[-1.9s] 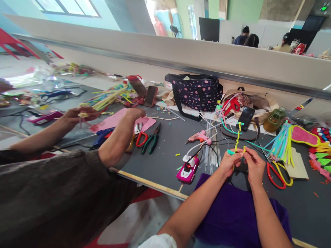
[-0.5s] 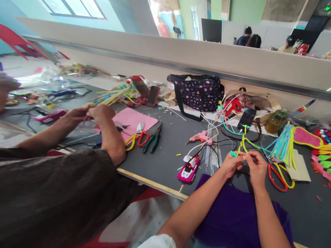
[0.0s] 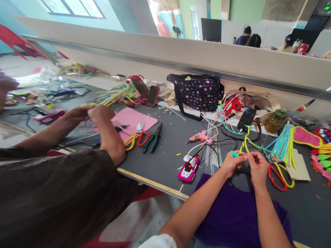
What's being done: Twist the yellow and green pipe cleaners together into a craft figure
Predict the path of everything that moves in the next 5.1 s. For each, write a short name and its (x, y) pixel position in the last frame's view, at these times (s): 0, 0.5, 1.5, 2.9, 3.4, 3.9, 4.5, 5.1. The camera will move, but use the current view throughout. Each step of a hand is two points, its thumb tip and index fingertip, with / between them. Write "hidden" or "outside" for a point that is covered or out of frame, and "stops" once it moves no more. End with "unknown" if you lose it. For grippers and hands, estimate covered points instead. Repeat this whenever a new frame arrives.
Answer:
yellow and green pipe cleaner figure: (242, 148) (244, 150) (241, 150) (230, 146) stops
left hand: (248, 157)/(246, 157) (247, 160)/(248, 155) (249, 158)/(248, 156) (239, 149)/(237, 146) (237, 151)/(236, 149) stops
right hand: (249, 154)/(248, 156) (253, 152)/(252, 155) (253, 153)/(250, 152) (260, 143)/(260, 140) (256, 124)/(254, 124) unknown

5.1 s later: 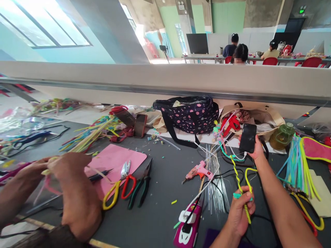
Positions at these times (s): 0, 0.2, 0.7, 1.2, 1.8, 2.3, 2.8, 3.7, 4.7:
yellow and green pipe cleaner figure: (239, 184) (239, 184) (239, 184) (238, 184) (238, 184) (238, 185) (238, 185) (239, 184) (247, 184)
left hand: (250, 195)/(247, 190) (250, 195)/(248, 191) (250, 196)/(248, 191) (250, 196)/(248, 191) (250, 196)/(247, 191) (249, 196)/(247, 191) (249, 195)/(247, 191) (249, 193)/(246, 189) (259, 191)/(256, 188)

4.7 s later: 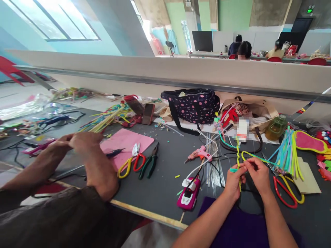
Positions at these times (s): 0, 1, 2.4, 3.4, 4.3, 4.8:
left hand: (248, 167)/(246, 166) (246, 166)/(245, 167) (250, 171)/(250, 171) (250, 173)/(251, 173) stops
right hand: (246, 163)/(246, 164) (246, 163)/(248, 161) (250, 167)/(247, 168) (250, 168)/(249, 172) stops

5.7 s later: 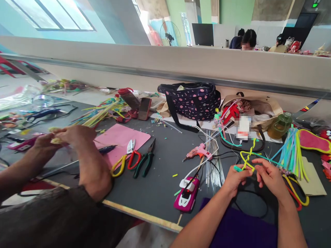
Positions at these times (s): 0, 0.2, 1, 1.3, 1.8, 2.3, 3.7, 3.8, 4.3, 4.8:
yellow and green pipe cleaner figure: (246, 161) (243, 159) (248, 162) (248, 162) (246, 161) (244, 161) (239, 159) stops
left hand: (253, 173)/(252, 172) (251, 169)/(249, 167) (250, 170)/(252, 173) (253, 170)/(252, 174) (253, 168)/(252, 170) (251, 168)/(250, 167) (247, 165)/(247, 162) (247, 164)/(246, 162) (247, 166)/(246, 162) (248, 167)/(248, 163)
right hand: (256, 167)/(253, 165) (261, 163)/(257, 161) (250, 164)/(248, 165) (253, 163)/(251, 164) (252, 162)/(252, 164) (258, 163)/(256, 168) (249, 160)/(250, 163) stops

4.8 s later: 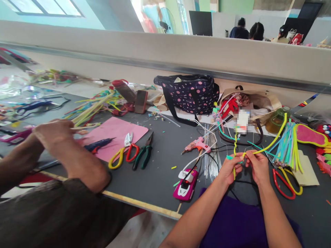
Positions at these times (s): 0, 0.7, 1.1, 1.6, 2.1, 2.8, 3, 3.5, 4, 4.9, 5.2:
yellow and green pipe cleaner figure: (235, 152) (237, 153) (242, 153) (243, 153) (245, 153) (240, 158) (243, 159) (241, 159) (239, 159) (235, 158) (235, 158)
left hand: (245, 159)/(245, 156) (245, 158)/(245, 157) (242, 155)/(242, 154) (243, 155)/(243, 154) (244, 156)/(245, 158) (243, 155)/(245, 162) (241, 155)/(243, 159) (239, 154)/(241, 160) (236, 153)/(239, 159) (231, 150)/(234, 156) (231, 150)/(234, 155)
right hand: (248, 152)/(247, 153) (247, 153)/(247, 154) (252, 151)/(252, 152) (253, 151)/(253, 152) (255, 151)/(256, 153) (248, 154)/(249, 158) (251, 153)/(252, 156) (249, 154)/(250, 157) (245, 156)/(246, 159) (241, 154)/(243, 157) (242, 153)/(243, 157)

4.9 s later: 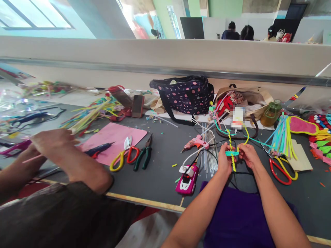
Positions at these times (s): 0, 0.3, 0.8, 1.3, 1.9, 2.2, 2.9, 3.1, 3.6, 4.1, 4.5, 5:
yellow and green pipe cleaner figure: (232, 150) (231, 150) (232, 150) (235, 148) (234, 147) (233, 146) (234, 147) (238, 148) (240, 148) (244, 146) stops
left hand: (227, 143)/(231, 148) (227, 143)/(230, 148) (227, 143)/(231, 147) (234, 144)/(237, 146) (243, 150)/(241, 148) (242, 150)/(240, 147) (243, 151)/(242, 148) (238, 146)/(241, 147) (240, 148)/(241, 148) (239, 146)/(241, 145) (240, 146)/(239, 148) (242, 150)/(241, 148)
right hand: (238, 146)/(240, 149) (238, 146)/(239, 149) (238, 145)/(239, 149) (242, 144)/(243, 147) (243, 144)/(243, 146) (244, 143)/(243, 145) (243, 144)/(242, 145) (247, 143)/(246, 144) (249, 142)/(249, 143) (253, 140)/(254, 142) stops

